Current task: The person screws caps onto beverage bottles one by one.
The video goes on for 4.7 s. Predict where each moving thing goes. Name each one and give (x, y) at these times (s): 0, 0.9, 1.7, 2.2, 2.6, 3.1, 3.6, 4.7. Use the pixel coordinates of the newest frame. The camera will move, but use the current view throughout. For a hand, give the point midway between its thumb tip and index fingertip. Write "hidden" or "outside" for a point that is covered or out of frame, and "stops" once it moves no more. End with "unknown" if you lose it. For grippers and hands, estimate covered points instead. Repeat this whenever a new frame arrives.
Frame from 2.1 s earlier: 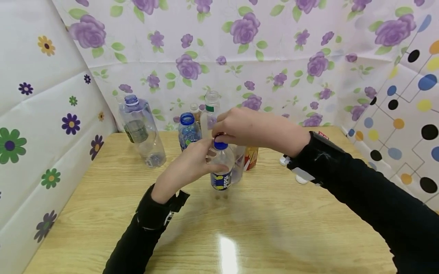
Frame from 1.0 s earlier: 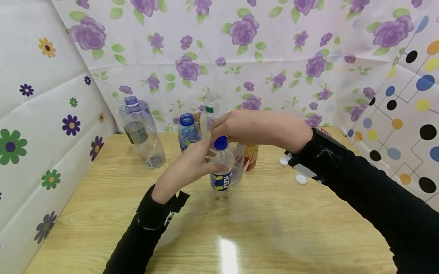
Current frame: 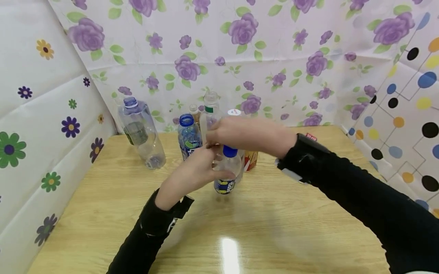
small Pepsi bottle with blue and yellow label: (226, 177) (219, 176) (212, 167) (209, 161) stops
blue Pepsi bottle cap: (230, 151) (218, 144) (210, 137) (207, 130) stops
left hand: (229, 161) (223, 155) (210, 151) (208, 144) (191, 136) (112, 115) (127, 122) (143, 125)
right hand: (217, 145) (215, 149) (237, 160) (277, 154) (287, 154) (291, 156) stops

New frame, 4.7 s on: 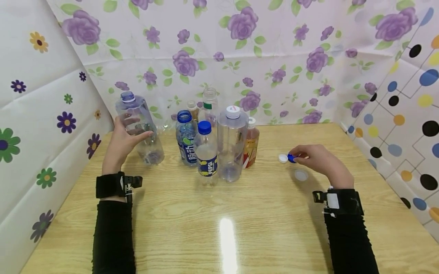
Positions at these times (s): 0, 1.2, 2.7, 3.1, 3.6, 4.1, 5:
large clear plastic bottle: (141, 129) (139, 116) (260, 190) (270, 196) (275, 201) stops
clear water bottle with green label: (134, 128) (137, 144) (121, 248) stops
left hand: (140, 122) (141, 111) (256, 180) (265, 188) (271, 192) stops
right hand: (288, 156) (287, 157) (288, 156) (289, 156) (290, 156) (294, 151) (300, 150)

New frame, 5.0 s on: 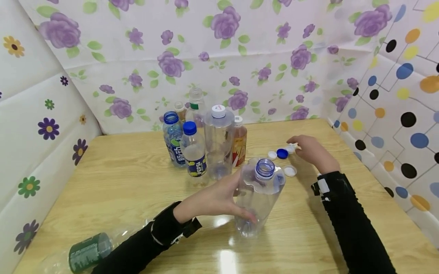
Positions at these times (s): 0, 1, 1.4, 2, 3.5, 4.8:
white cap with red print: (272, 155) (274, 152) (275, 151) (271, 141) (263, 156) (262, 162)
left hand: (256, 190) (251, 188) (249, 187) stops
right hand: (288, 146) (264, 159) (267, 151) (265, 143) (265, 163) (256, 163)

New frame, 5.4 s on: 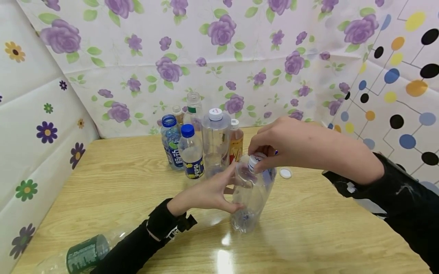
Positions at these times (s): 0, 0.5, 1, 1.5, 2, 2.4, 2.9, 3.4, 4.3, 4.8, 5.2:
large clear plastic bottle: (251, 194) (252, 195) (251, 195) (252, 196) (252, 195) (251, 195) (251, 195) (246, 195) (150, 152) (163, 163) (164, 163)
white cap with red print: (255, 161) (258, 163) (256, 162) (258, 163) (256, 164) (253, 164) (255, 164) (251, 157) (140, 114) (159, 130) (155, 130)
left hand: (244, 185) (244, 182) (245, 183) (245, 182) (245, 181) (245, 183) (245, 183) (239, 180) (148, 143) (161, 152) (160, 153)
right hand: (251, 167) (252, 164) (249, 167) (254, 163) (252, 164) (248, 165) (250, 164) (253, 152) (263, 146) (263, 149) (263, 151)

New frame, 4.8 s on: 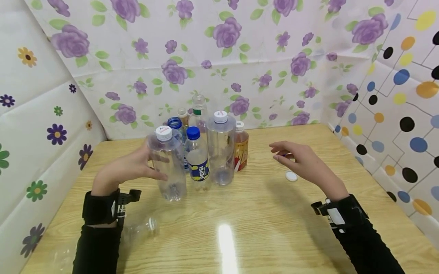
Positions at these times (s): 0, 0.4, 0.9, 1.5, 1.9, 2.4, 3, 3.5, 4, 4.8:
clear water bottle with green label: (129, 235) (129, 235) (129, 235) (104, 250) (104, 252) (114, 247) (180, 223) (237, 194) (248, 189) (246, 190)
left hand: (166, 154) (165, 155) (145, 199) (130, 225) (131, 232) (141, 224) (185, 198) (232, 174) (243, 173) (244, 175)
right hand: (268, 151) (269, 154) (272, 155) (273, 159) (272, 161) (273, 160) (270, 150) (274, 137) (276, 137) (285, 150)

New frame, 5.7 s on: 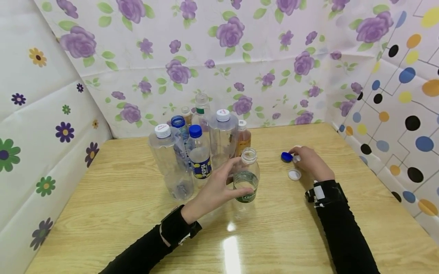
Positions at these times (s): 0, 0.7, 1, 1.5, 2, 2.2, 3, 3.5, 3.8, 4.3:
white cap with green print: (296, 158) (295, 150) (288, 142) (269, 137) (249, 150) (248, 149) (250, 151) (250, 157) stops
right hand: (287, 157) (285, 149) (279, 142) (263, 139) (250, 152) (248, 154) (249, 158) (246, 155) stops

